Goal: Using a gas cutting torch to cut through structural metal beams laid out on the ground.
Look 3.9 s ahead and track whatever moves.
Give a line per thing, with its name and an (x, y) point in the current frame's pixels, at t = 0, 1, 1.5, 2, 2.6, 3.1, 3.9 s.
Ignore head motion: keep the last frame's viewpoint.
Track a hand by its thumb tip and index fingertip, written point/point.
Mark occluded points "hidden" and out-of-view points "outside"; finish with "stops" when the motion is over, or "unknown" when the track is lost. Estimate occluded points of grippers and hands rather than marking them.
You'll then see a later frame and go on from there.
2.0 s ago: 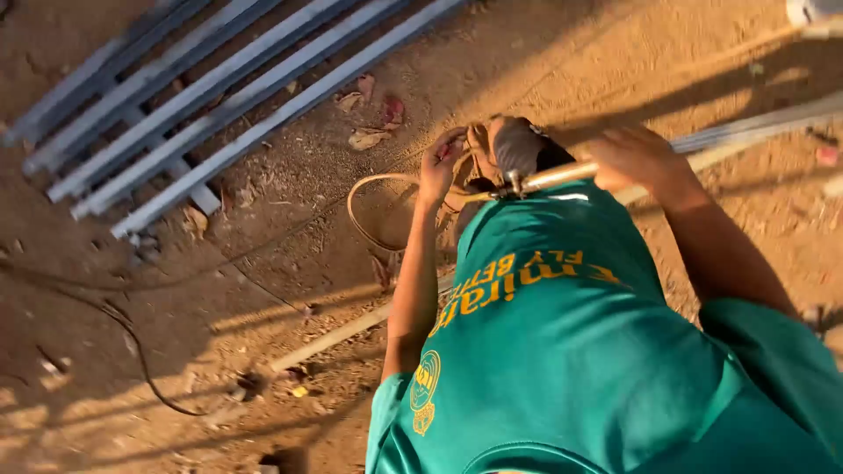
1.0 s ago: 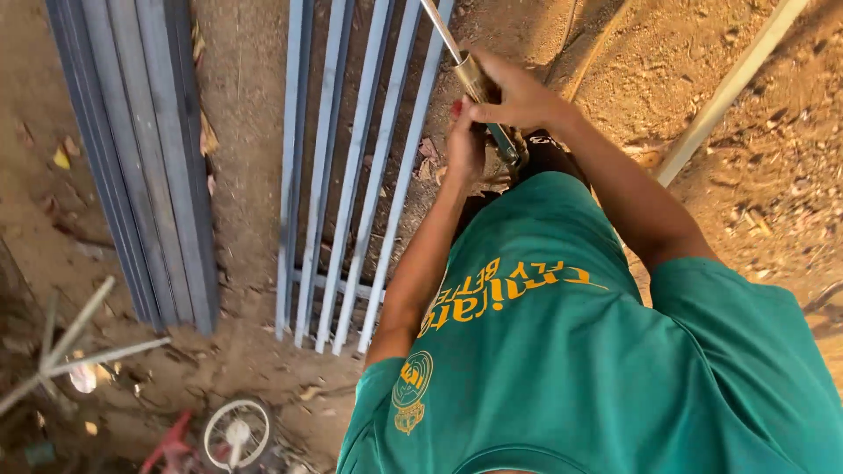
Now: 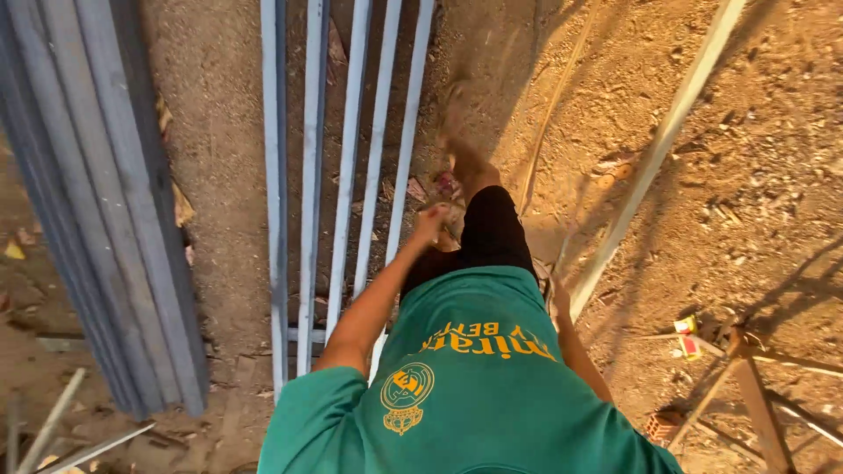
brass gas cutting torch: (558, 270) outside (524, 6) outside outside outside outside
red lighter: hidden (272, 11) outside outside outside outside hidden
tan gas hoses: (543, 138) outside outside outside outside outside (474, 13)
left hand: (449, 209)/(452, 210) (287, 2)/(293, 22) outside outside outside outside (433, 5)/(432, 7)
right hand: (539, 291)/(541, 274) outside (516, 0)/(535, 15) outside outside outside outside

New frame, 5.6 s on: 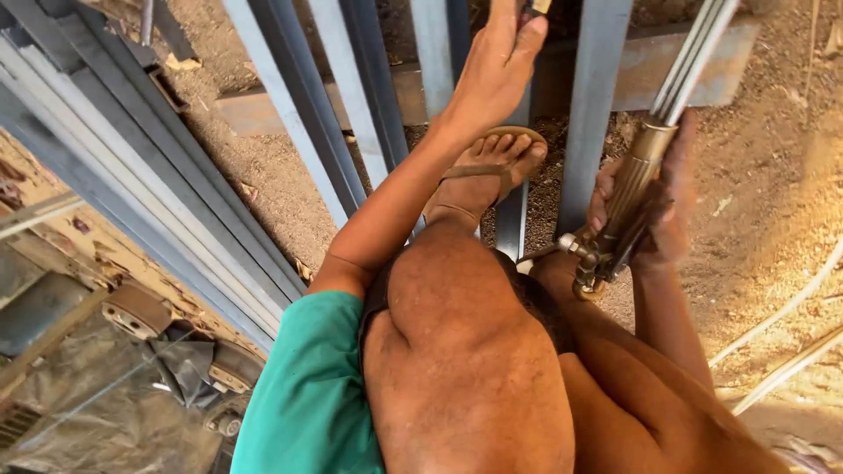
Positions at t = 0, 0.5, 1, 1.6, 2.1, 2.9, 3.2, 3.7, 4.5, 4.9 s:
brass gas cutting torch: (649, 147) (622, 135) (611, 132) (615, 128) (610, 125) (615, 124) (642, 117) (652, 117) (632, 98) (643, 113)
tan gas hoses: (777, 323) (752, 410) (739, 412) (727, 406) (720, 393) (713, 377) (714, 375) (707, 375) (747, 366) (745, 265)
right hand: (665, 206)/(683, 113) (649, 179)/(646, 90) (635, 180)/(636, 91) (656, 172)/(634, 91) (643, 166)/(634, 90) (651, 165)/(639, 90) (699, 157)/(657, 106) (700, 172)/(666, 111) (658, 164)/(668, 59) (659, 174)/(668, 86)

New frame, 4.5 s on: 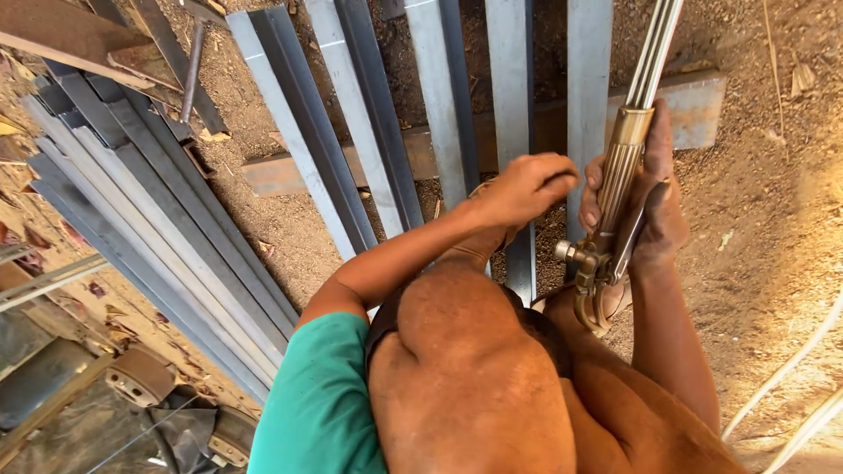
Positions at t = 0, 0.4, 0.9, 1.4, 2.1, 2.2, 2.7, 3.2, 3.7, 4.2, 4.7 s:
brass gas cutting torch: (630, 134) (641, 148) (653, 147) (662, 125) (633, 125) (620, 131) (608, 131) (608, 124) stops
tan gas hoses: (780, 375) (758, 274) (755, 247) (785, 237) (785, 257) (798, 271) (803, 301) (808, 272) (800, 278) stops
left hand: (573, 179)/(574, 185) (615, 245)/(616, 254) (604, 242)/(606, 254) (595, 257)/(594, 234) (580, 162)/(586, 151) (580, 102)/(611, 93) (623, 74)/(650, 47) (624, 58)/(634, 70) (617, 55)/(630, 68) stops
right hand: (662, 187)/(657, 101) (664, 196)/(660, 124) (702, 198)/(679, 126) (722, 177)/(693, 99) (668, 171)/(662, 101) (636, 176)/(653, 103) (635, 174)/(636, 104) (620, 172)/(637, 102) (618, 167)/(631, 101) stops

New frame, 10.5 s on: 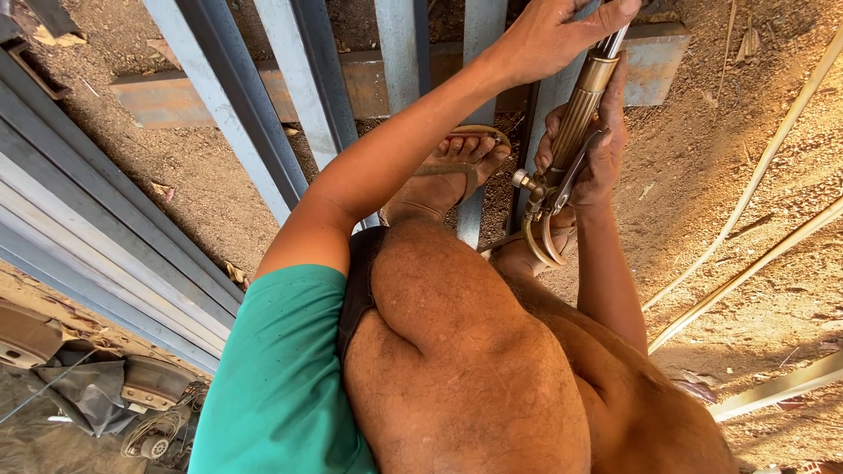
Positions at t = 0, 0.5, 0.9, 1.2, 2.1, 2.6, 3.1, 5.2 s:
left hand: (624, 13)/(632, 8) (627, 14)/outside (626, 14)/outside (627, 11)/outside (625, 11)/(633, 3) stops

